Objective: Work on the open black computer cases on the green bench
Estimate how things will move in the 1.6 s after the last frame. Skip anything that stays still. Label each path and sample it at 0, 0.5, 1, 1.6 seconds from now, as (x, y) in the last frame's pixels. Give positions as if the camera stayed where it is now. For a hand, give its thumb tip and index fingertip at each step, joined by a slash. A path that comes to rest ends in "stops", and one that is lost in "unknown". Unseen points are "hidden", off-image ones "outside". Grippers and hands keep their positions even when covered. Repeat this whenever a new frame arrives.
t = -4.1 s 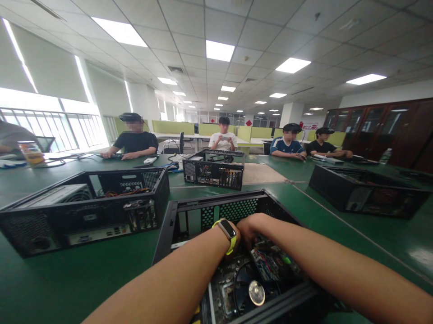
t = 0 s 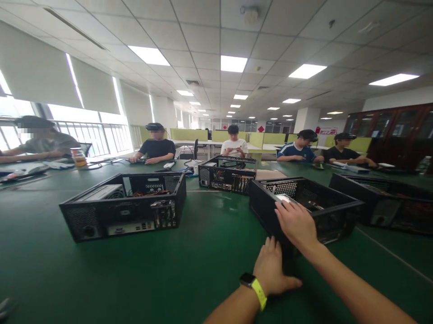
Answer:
open black computer case with black fan and yellow-labelled power supply: (303, 212) (302, 197) (303, 194) (305, 193)
open black computer case with teal fan: (127, 205) (127, 202) (126, 204) (183, 261)
left hand: (305, 280)/(286, 237) (175, 205)/(166, 191) (181, 201)/(174, 202) (292, 300)/(281, 292)
right hand: (279, 210)/(275, 202) (297, 195)/(292, 189) (295, 194)/(294, 187) (234, 209)/(235, 198)

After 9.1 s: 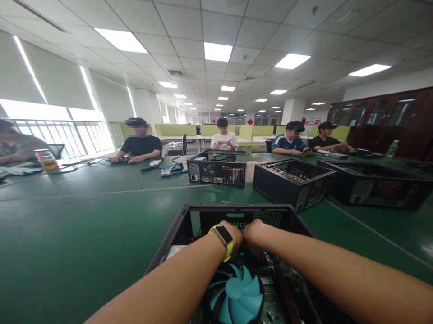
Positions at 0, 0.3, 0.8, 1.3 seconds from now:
right hand: (251, 262)/(249, 251) (256, 264)/(253, 252) (234, 253)/(245, 246) (247, 261)/(249, 253)

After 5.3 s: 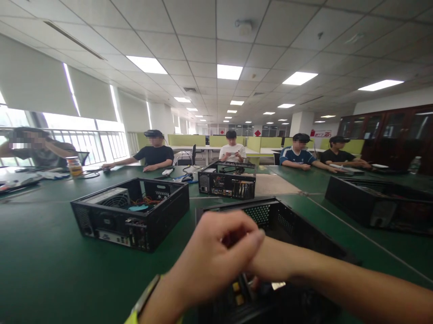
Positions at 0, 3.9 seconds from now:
open black computer case with black fan and yellow-labelled power supply: (277, 261) (243, 280)
left hand: (259, 237)/(256, 250) (201, 286)/(206, 243)
right hand: (224, 264)/(225, 262) (253, 266)/(256, 257)

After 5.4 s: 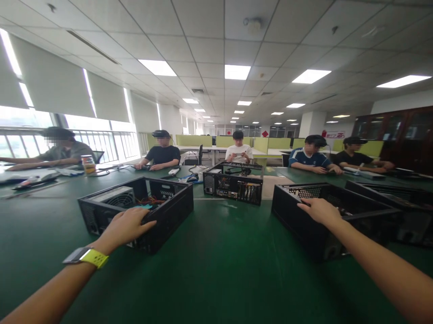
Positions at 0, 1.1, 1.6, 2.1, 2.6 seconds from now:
open black computer case with teal fan: (138, 212) (191, 282) (248, 307) (243, 305) (243, 313)
left hand: (157, 216)/(152, 214) outside (261, 286)/(256, 269) (242, 281)/(251, 282) (237, 286)/(245, 275)
right hand: (299, 204)/(301, 200) (299, 199)/(303, 199) (300, 193)/(305, 201) (264, 282)/(259, 268) (276, 299)/(276, 294)

